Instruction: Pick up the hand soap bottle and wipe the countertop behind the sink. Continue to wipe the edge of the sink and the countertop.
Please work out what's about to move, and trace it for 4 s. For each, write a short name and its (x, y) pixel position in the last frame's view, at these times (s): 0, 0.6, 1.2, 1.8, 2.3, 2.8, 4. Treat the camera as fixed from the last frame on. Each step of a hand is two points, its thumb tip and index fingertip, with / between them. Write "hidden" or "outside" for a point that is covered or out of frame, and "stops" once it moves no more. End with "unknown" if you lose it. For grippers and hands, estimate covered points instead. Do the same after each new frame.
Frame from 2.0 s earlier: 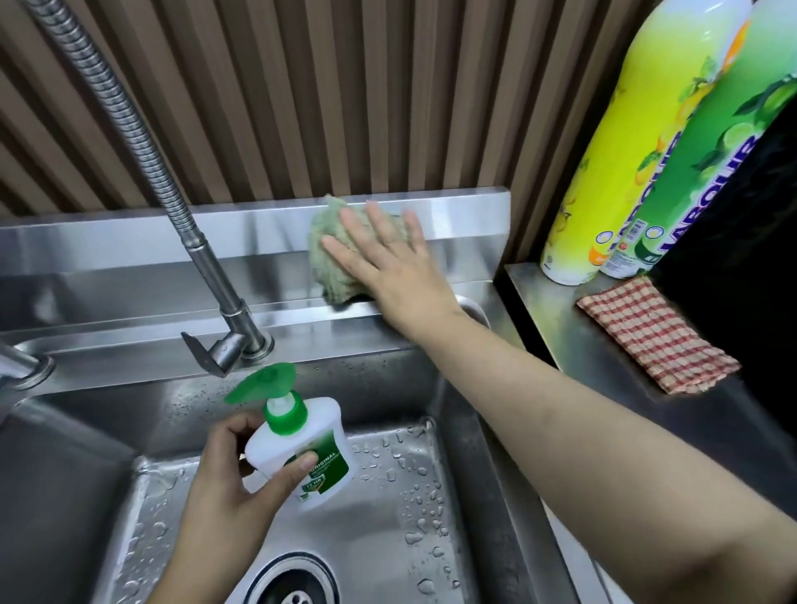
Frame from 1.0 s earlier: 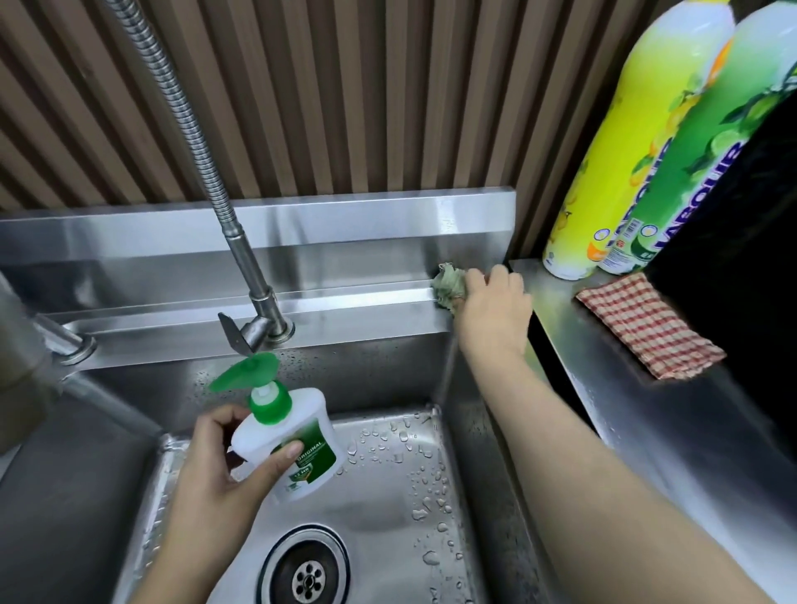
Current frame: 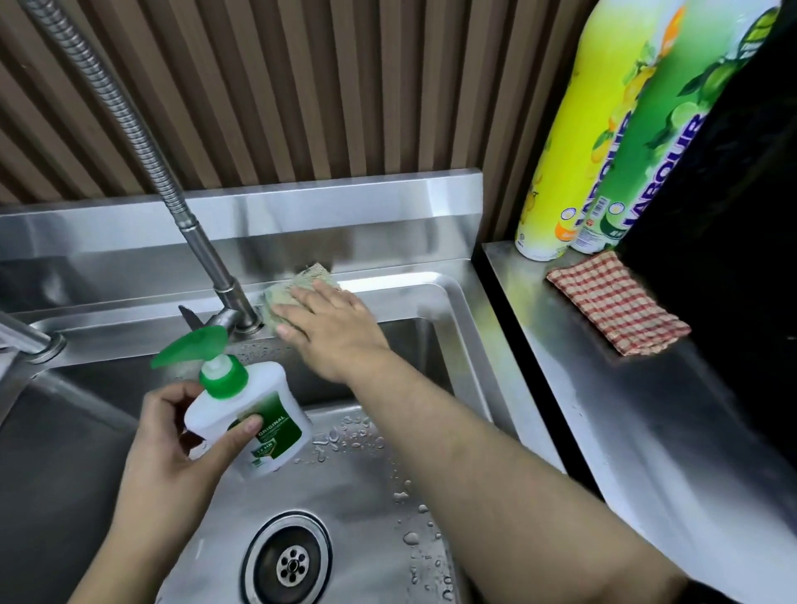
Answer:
white hand soap bottle with green pump: (248, 412) (356, 260) stops
light green rag: (296, 296) (481, 393) (481, 390) outside outside outside outside
left hand: (257, 423)/(215, 395) (361, 257)/(333, 227) (356, 268)/(321, 222) (489, 419)/(510, 400) (545, 523)/(582, 486) outside outside
right hand: (279, 321)/(273, 297) (475, 421)/(461, 407) (467, 414)/(455, 396) outside outside outside outside

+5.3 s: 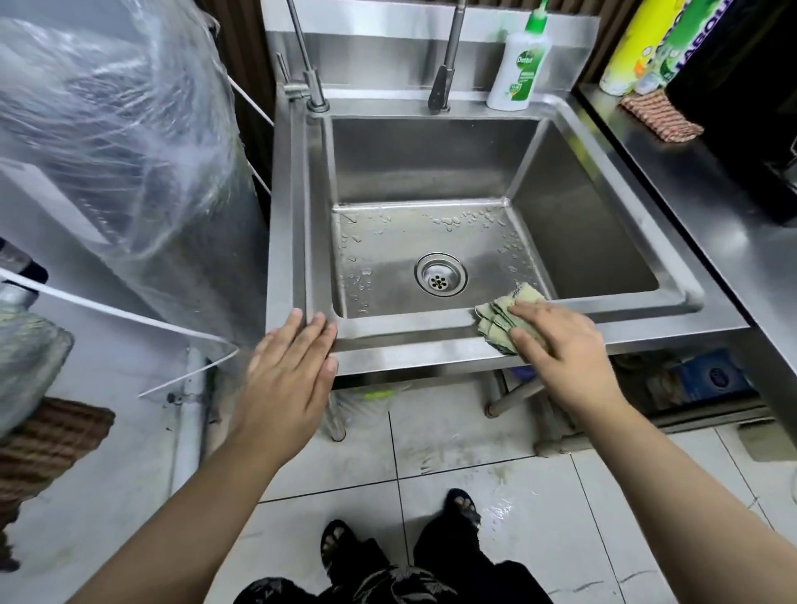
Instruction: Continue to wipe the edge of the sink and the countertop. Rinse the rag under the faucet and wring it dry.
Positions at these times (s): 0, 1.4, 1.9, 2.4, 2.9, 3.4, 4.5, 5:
light green rag: (508, 319) (278, 131) (275, 115) (350, 90) (368, 88) (361, 90) (362, 102) (453, 127)
left hand: (330, 357)/(329, 328) (318, 221)/(308, 201) (322, 225)/(315, 205) (315, 115)/(305, 113) (320, 115)/(306, 107) (321, 117)/(307, 112) (320, 118)/(310, 115) (429, 121)/(430, 138)
right hand: (511, 330)/(506, 317) (284, 127)/(284, 108) (282, 115)/(279, 99) (348, 94)/(354, 72) (353, 100)/(354, 85) (349, 100)/(352, 83) (357, 111)/(352, 101) (464, 99)/(472, 96)

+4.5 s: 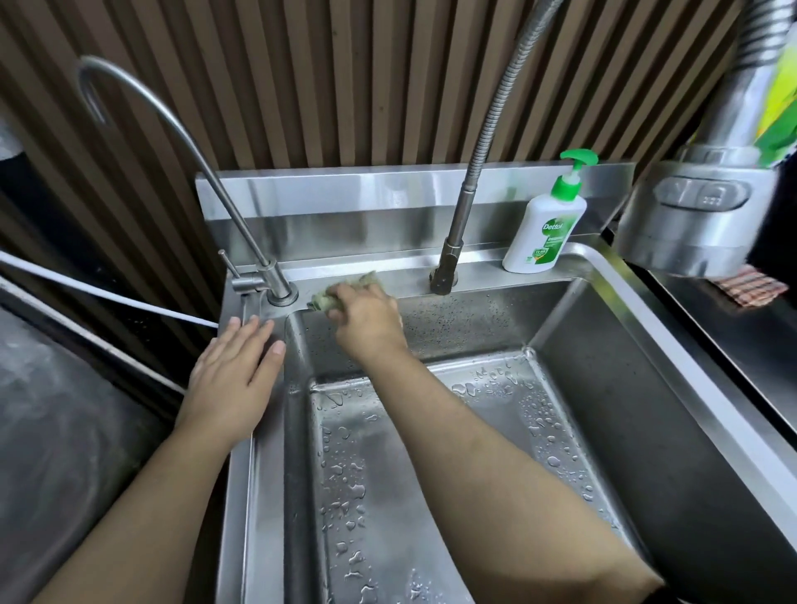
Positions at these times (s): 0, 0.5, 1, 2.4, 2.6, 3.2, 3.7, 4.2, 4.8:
light green rag: (342, 294) (487, 401) (535, 443) (567, 483) (539, 461) (472, 441) (435, 467) (488, 451) (483, 441)
left hand: (280, 346)/(270, 318) (447, 391)/(447, 390) (510, 403)/(474, 383) (567, 488)/(522, 446) (543, 481)/(503, 435) (487, 444)/(419, 419) (459, 454)/(447, 438) (478, 436)/(476, 439) (462, 417)/(464, 423)
right hand: (336, 310)/(328, 292) (506, 370)/(519, 365) (565, 444)/(541, 375) (574, 449)/(594, 422) (558, 457)/(563, 368) (452, 330)/(481, 268) (375, 307)/(410, 256) (524, 416)/(503, 411) (497, 437)/(505, 420)

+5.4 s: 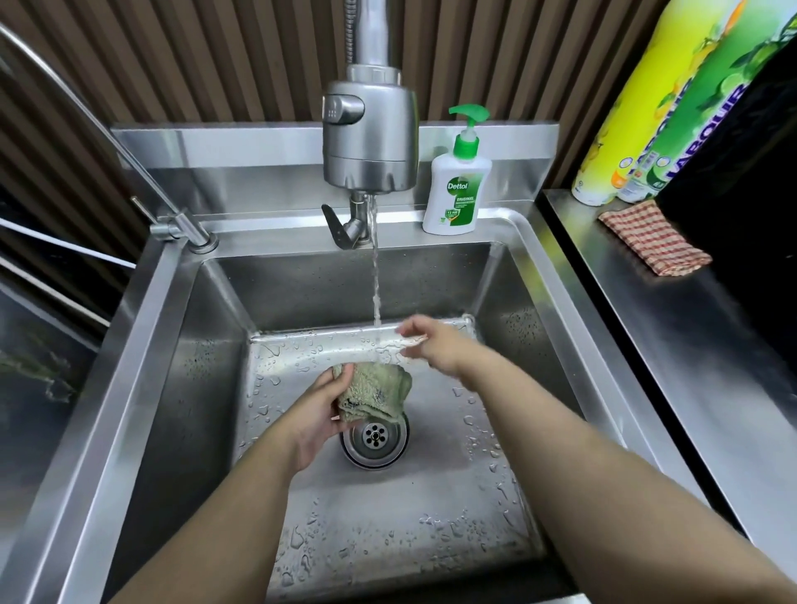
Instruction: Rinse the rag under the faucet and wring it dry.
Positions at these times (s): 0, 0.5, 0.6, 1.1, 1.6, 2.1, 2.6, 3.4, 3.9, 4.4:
light green rag: (375, 391) (364, 391) (366, 392) (367, 377) (361, 386) (366, 390) (368, 368) (368, 356) (371, 370) (376, 366)
left hand: (356, 365)/(368, 372) (338, 364)/(354, 368) (340, 365)/(356, 369) (356, 353)/(356, 355) (352, 351)/(356, 379) (371, 444)/(380, 361) (349, 319)/(345, 349) (353, 312)/(346, 324) (335, 358)/(371, 335) (344, 357)/(359, 340)
right hand: (402, 352)/(394, 336) (324, 197)/(309, 215) (335, 190)/(320, 214) (392, 334)/(355, 378) (368, 359)/(382, 369) (379, 369)/(372, 383) (379, 357)/(387, 363) (372, 390)/(381, 374) (354, 414)/(382, 400) (389, 378)/(380, 368)

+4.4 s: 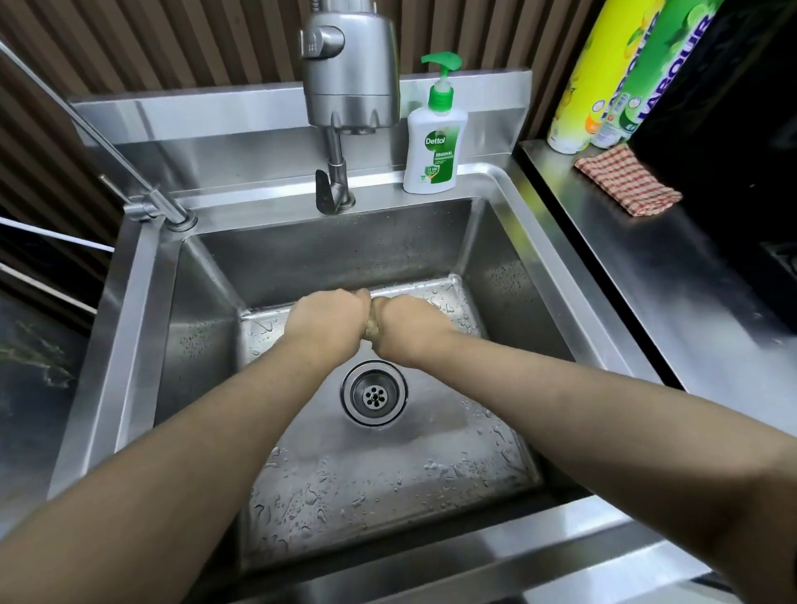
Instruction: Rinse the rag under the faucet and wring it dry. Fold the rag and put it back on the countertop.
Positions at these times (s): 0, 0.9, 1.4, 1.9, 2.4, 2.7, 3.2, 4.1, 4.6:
light green rag: (371, 325) (364, 343) (367, 337) (367, 347) (406, 342) (476, 315) (607, 302) outside outside
left hand: (339, 319)/(352, 302) (330, 328)/(348, 316) (343, 338)/(353, 330) (350, 369)/(362, 355) (405, 346)/(403, 326) (446, 327)/(445, 272) (612, 275)/(613, 274) outside outside
right hand: (386, 334)/(376, 327) (351, 395)/(381, 372) (382, 349)/(375, 337) (384, 354)/(371, 330) (417, 378)/(433, 339) (474, 292)/(441, 309) (639, 280)/(633, 288) outside outside

